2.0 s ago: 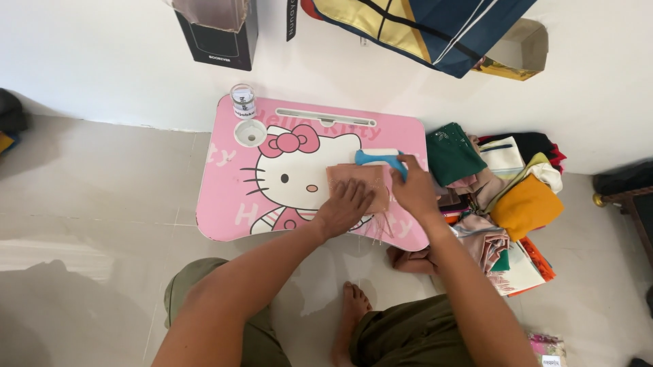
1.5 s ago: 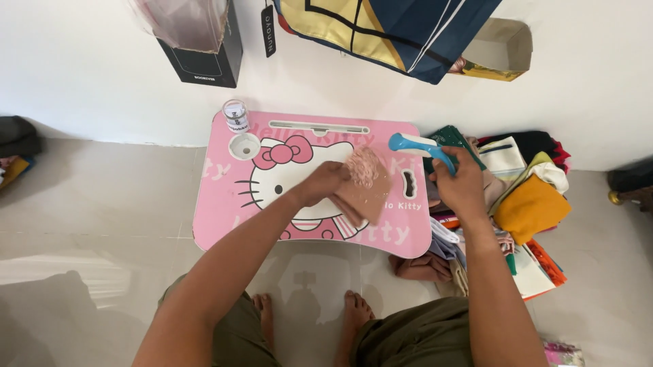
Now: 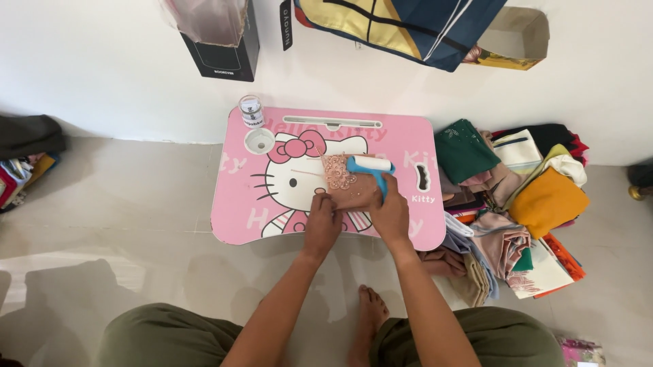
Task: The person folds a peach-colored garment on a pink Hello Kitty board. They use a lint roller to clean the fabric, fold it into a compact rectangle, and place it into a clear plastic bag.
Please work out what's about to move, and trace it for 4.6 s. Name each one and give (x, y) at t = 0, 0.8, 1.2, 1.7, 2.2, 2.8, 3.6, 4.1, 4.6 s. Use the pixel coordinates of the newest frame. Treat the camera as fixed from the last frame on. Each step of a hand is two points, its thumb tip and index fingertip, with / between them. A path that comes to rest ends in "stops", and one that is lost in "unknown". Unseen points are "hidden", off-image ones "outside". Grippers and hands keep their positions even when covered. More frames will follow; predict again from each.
folded peach garment: (352, 182) (366, 196) (366, 198) (360, 197) (367, 200) (366, 197) (368, 201) (368, 203) (366, 206)
blue lint roller: (373, 170) (398, 188) (386, 180) (369, 170) (392, 187) (396, 229) (521, 56) (515, 63) (515, 63)
left hand: (337, 210)/(333, 208) (352, 206)/(344, 190) (349, 208)/(342, 196) (344, 205)/(339, 196) (342, 204)/(336, 196) (342, 205)/(339, 195) (344, 207)/(342, 196) (339, 195)/(334, 178) outside
right hand: (379, 190)/(383, 175) (403, 209)/(413, 197) (387, 201)/(395, 188) (370, 187)/(377, 176) (392, 209)/(401, 194) (409, 240)/(409, 227) (508, 81)/(528, 60) (538, 82)/(623, 63) (370, 194)/(357, 177)

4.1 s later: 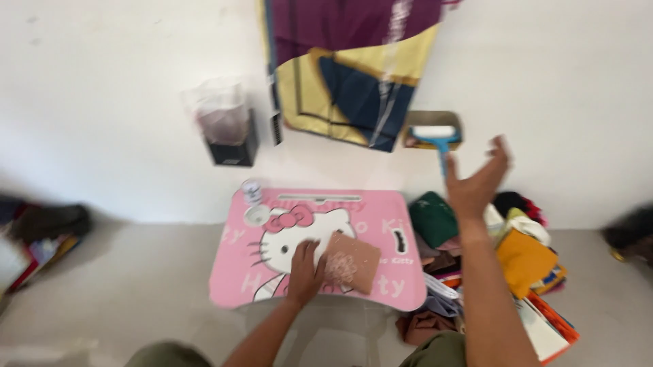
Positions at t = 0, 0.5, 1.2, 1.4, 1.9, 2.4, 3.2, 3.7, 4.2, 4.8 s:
clear plastic bag: hidden hidden hidden hidden (233, 109) (231, 108) (300, 92) (329, 173) (348, 244) (334, 258)
left hand: (323, 254)/(319, 240) (204, 112)/(190, 97) (239, 102)/(224, 81) (231, 104)/(231, 95) (234, 78)/(235, 76) (239, 67)/(239, 63) (238, 116)/(238, 106) (236, 137)/(230, 135) (244, 153)/(247, 137) (325, 222)/(330, 211)
right hand: (451, 154)/(498, 139) (345, 247)/(334, 233) (345, 239)/(339, 230) (345, 240)/(339, 230) (356, 239)/(347, 233) (340, 227)/(333, 217) (316, 115)/(318, 92) (371, 178)/(369, 174) (364, 211)/(361, 201) (342, 231)/(332, 221)

